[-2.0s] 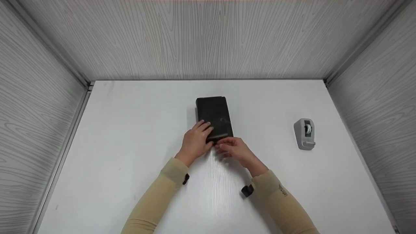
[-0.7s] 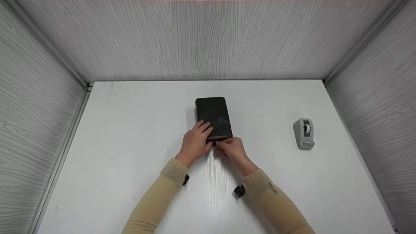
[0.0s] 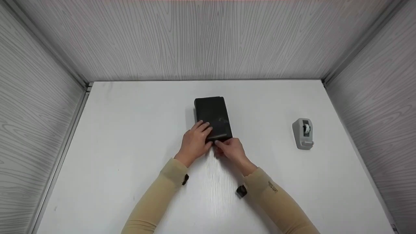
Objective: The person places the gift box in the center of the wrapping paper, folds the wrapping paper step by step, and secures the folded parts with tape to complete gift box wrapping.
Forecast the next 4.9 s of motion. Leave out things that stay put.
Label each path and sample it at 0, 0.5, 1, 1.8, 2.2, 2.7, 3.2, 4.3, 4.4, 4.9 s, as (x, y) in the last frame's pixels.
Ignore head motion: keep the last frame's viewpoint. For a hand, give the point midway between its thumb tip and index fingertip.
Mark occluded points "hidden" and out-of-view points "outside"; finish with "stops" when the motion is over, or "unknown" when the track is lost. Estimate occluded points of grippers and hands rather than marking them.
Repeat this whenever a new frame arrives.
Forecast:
gift box wrapped in black paper: (213, 119) (213, 119) (213, 119) (213, 120) (213, 120) (213, 121) (214, 119) (218, 125) stops
right hand: (214, 143) (215, 144) (214, 144) (228, 131) (229, 117) (225, 116) (227, 117) (230, 125) (230, 125) (230, 121)

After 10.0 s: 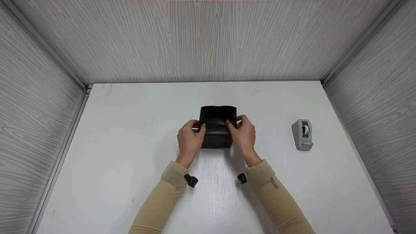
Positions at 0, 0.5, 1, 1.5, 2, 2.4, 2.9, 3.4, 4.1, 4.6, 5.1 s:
right hand: (228, 118) (231, 122) (233, 124) (233, 124) (232, 121) (233, 117) (233, 113) (233, 109) (231, 108) (234, 123) (233, 112)

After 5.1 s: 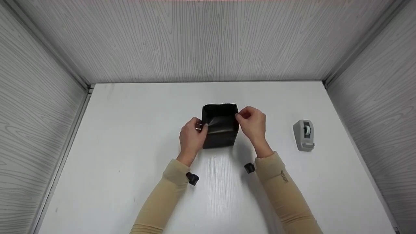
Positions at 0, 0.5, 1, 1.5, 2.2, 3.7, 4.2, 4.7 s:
right hand: (235, 112) (235, 105) (235, 113) (235, 121) (226, 124) (231, 128) (224, 127) (217, 124)

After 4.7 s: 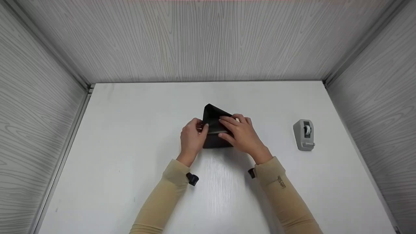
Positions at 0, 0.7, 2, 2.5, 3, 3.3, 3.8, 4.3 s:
right hand: (217, 124) (235, 123) (227, 114) (226, 112) (222, 109) (218, 106) (216, 103) (222, 108)

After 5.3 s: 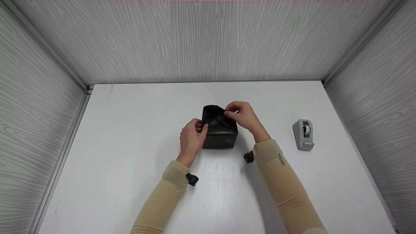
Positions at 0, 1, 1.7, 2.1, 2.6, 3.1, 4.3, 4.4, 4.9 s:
left hand: (203, 121) (203, 121) (203, 121) (203, 121) (201, 124) (200, 127) (200, 114) (200, 113) (200, 110)
right hand: (222, 109) (216, 103) (223, 117) (220, 125) stops

